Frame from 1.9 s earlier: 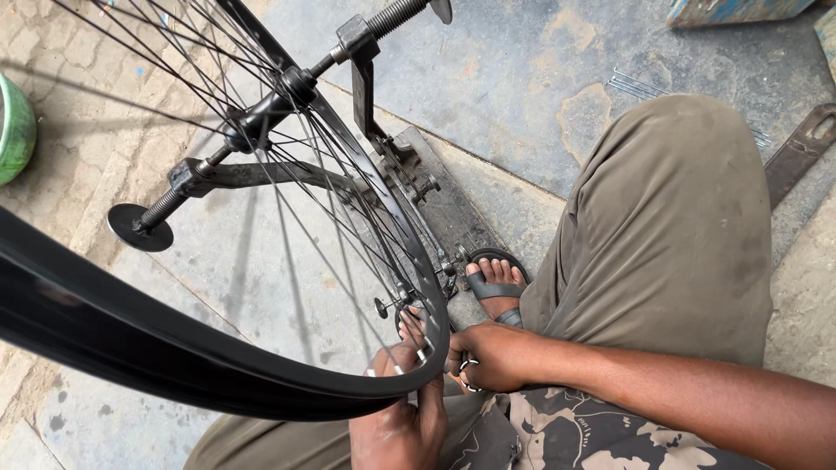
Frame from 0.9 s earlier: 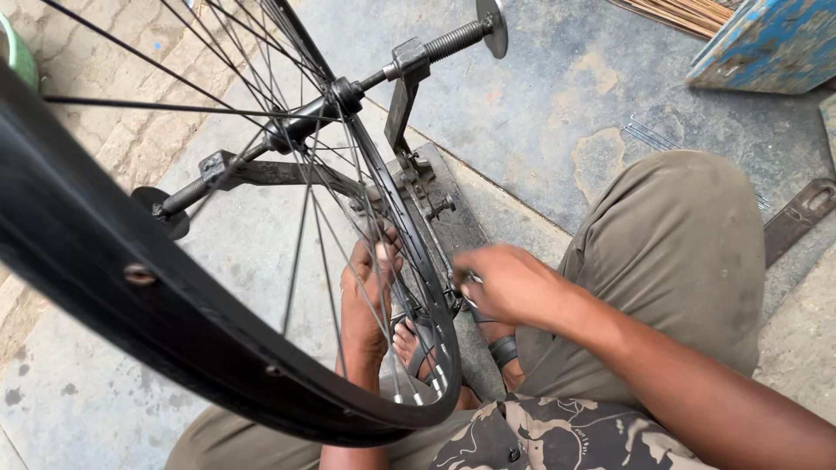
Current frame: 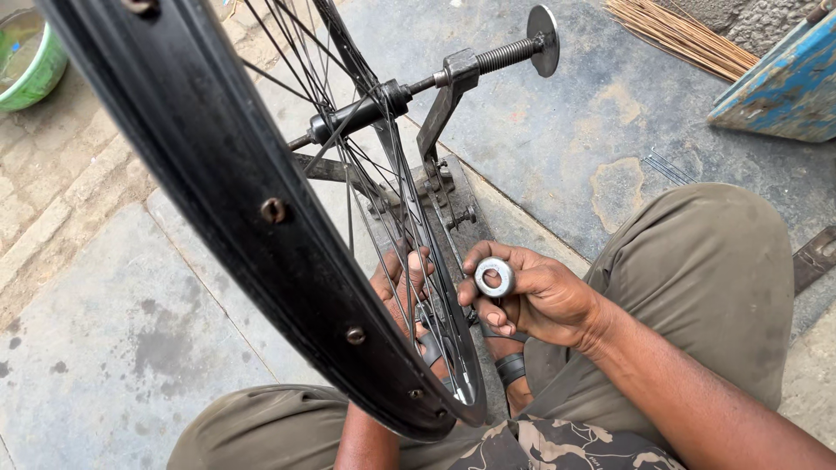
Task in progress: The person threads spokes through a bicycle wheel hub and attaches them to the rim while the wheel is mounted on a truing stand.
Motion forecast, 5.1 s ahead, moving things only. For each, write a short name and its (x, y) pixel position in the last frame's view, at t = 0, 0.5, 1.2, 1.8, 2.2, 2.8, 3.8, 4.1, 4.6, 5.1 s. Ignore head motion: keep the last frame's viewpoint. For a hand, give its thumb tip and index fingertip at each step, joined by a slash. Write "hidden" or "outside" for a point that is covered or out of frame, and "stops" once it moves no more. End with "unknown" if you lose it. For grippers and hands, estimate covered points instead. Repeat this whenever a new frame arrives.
round metal spoke wrench: (494, 277) (457, 291) (453, 290) (454, 299) (455, 313) (457, 308) (447, 326) (452, 328) (455, 331) (454, 304)
left hand: (417, 258)/(416, 247) (433, 281)/(426, 264) (406, 280)/(424, 270) (449, 306)/(448, 281) (460, 319)/(452, 285) (460, 290)/(442, 295) (434, 323)/(435, 305) (445, 332)/(443, 307) (453, 328)/(454, 309) (457, 305)/(440, 299)
right hand: (493, 274)/(474, 267) (459, 290)/(457, 278) (451, 283)/(451, 282) (452, 295)/(459, 297) (459, 321)/(453, 300) (468, 315)/(458, 292) (465, 301)/(463, 297) (466, 301)/(466, 297) (467, 301)/(465, 298) (473, 303)/(465, 297)

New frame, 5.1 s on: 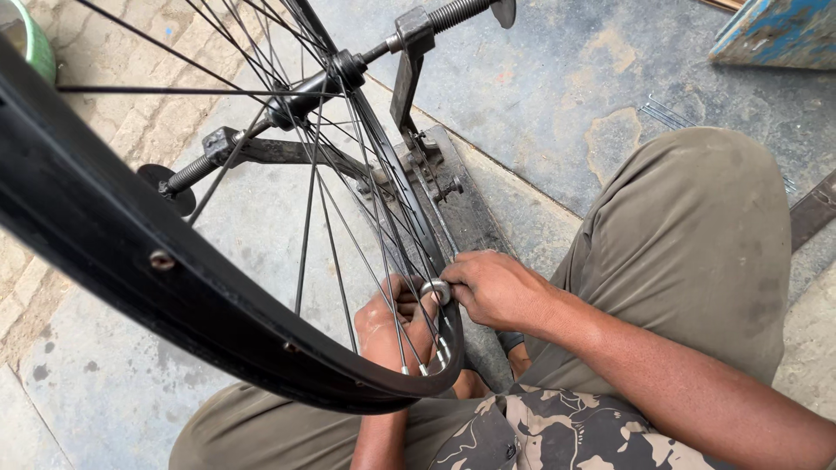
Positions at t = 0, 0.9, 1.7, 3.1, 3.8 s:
round metal spoke wrench: (435, 292) (407, 310) (434, 323) (391, 289) (435, 319)
left hand: (438, 293)/(422, 289) (405, 302)/(402, 284) (419, 323)/(436, 299) (390, 292)/(384, 281) (437, 313)/(440, 292)
right hand: (457, 289)/(450, 284) (456, 289)/(443, 282) (454, 288)/(444, 284) (462, 289)/(441, 273) (465, 289)/(441, 269)

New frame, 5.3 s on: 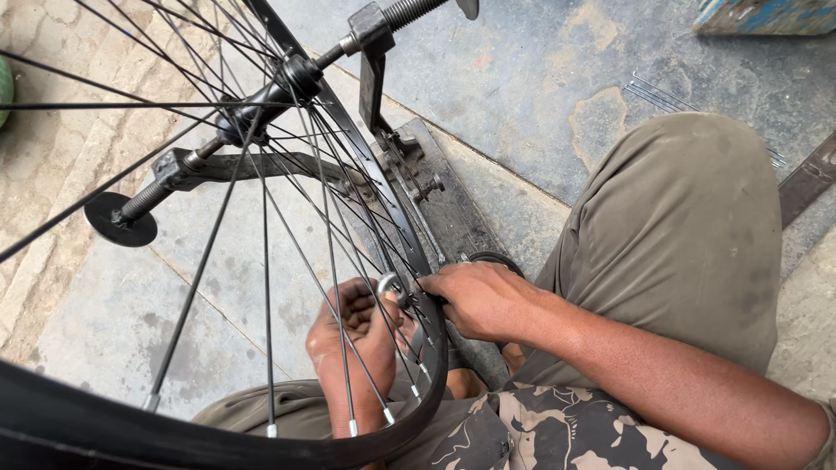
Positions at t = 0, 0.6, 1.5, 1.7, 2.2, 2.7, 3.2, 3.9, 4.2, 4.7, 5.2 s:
black spoked bicycle wheel: (269, 102) (272, 104) (269, 100) (270, 100) (269, 98) (277, 97) (271, 109) (228, 136) (216, 141) stops
round metal spoke wrench: (393, 290) (413, 360) (410, 347) (409, 350) (415, 354) (413, 355) (413, 351) (426, 404) (436, 401) (438, 402) (443, 401)
left hand: (389, 293)/(379, 290) (396, 365)/(392, 334) (411, 336)/(403, 317) (411, 342)/(401, 321) (400, 358)/(408, 324) (410, 348)/(419, 336) (416, 359)/(404, 342) (414, 427)/(397, 385) outside outside outside
right hand: (447, 312)/(423, 283) (440, 307)/(424, 282) (450, 305)/(421, 279) (446, 308)/(422, 282) (441, 308)/(423, 287) (424, 316)/(422, 290) (454, 313)/(425, 277) (436, 434)/(421, 390) (431, 454)/(439, 420) (427, 461)/(447, 417) (431, 461)/(452, 417)

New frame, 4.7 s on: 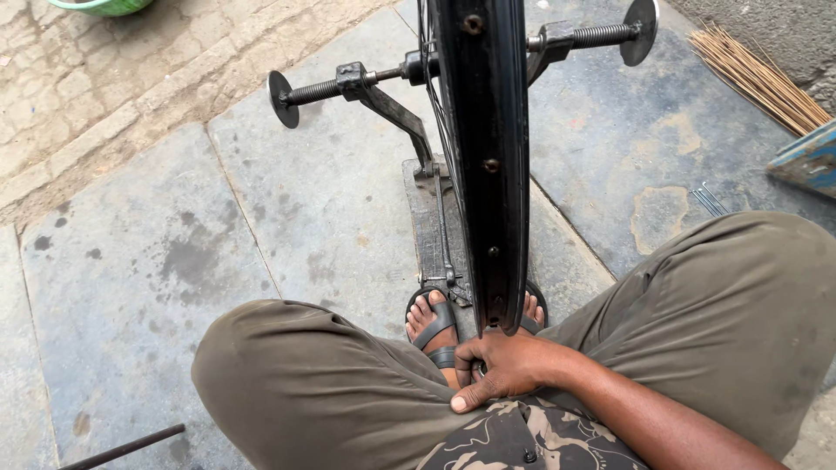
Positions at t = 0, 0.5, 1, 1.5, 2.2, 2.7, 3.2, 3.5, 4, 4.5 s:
black spoked bicycle wheel: (460, 60) (460, 60) (460, 60) (484, 60) (463, 69) (468, 65) (478, 65) (483, 65) (469, 69) (467, 67)
left hand: (453, 412)/(425, 395) (420, 355)/(378, 332) (449, 244)/(374, 200) (488, 235)/(470, 226) (489, 349)/(498, 295) (416, 294)/(420, 296) (414, 287)/(371, 260) (426, 310)/(387, 266) (495, 348)/(502, 319) (470, 332)/(470, 313)
right hand: (458, 413)/(475, 390) (461, 416)/(477, 394) (458, 385)/(475, 369) (490, 378)/(494, 349) (513, 377)/(490, 362) (518, 374)/(506, 366) (518, 374)/(509, 367) (519, 374)/(511, 366) (506, 351)/(514, 299) (507, 358)/(530, 288)

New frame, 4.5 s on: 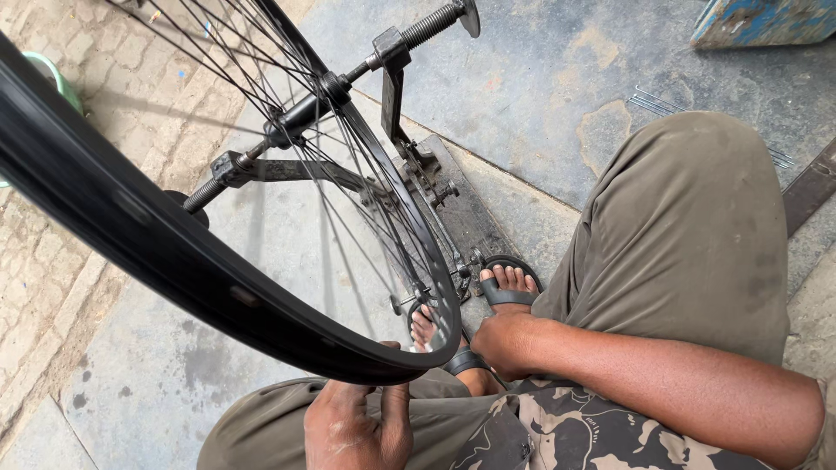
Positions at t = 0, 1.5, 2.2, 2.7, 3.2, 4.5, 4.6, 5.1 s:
left hand: (403, 368)/(395, 349) (441, 372)/(435, 354) (378, 340)/(373, 316) (429, 325)/(415, 307) (431, 332)/(417, 307) (439, 364)/(424, 356) (437, 356)/(427, 342) (430, 340)/(423, 310)
right hand: (496, 347)/(490, 272) (492, 341)/(486, 278) (476, 330)/(484, 266) (485, 337)/(485, 267) (491, 340)/(485, 292) (505, 354)/(494, 335) (486, 328)/(483, 284) (489, 337)/(485, 266)

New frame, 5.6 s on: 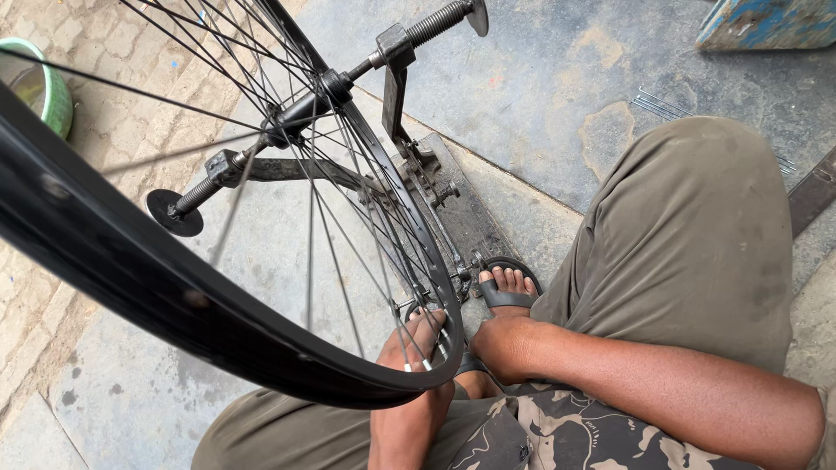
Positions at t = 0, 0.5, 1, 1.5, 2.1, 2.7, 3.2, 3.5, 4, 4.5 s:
round metal spoke wrench: hidden hidden hidden hidden hidden (457, 259) (469, 251) (463, 251) (431, 289) (432, 290)
left hand: (437, 352)/(433, 316) (389, 425)/(357, 382) (429, 378)/(421, 358) (422, 364)/(432, 334) (395, 235)/(393, 215) (392, 247)/(385, 230) (395, 278)/(403, 264) (397, 279)/(396, 264) (399, 274)/(400, 260) (399, 274)/(409, 265)
right hand: (482, 334)/(489, 266) (485, 341)/(484, 270) (507, 368)/(499, 361) (508, 368)/(495, 361) (508, 353)/(495, 354) (457, 257)/(448, 243) (470, 254)/(446, 240) (465, 254)/(442, 244) (433, 289)/(426, 274) (434, 288)/(434, 279)

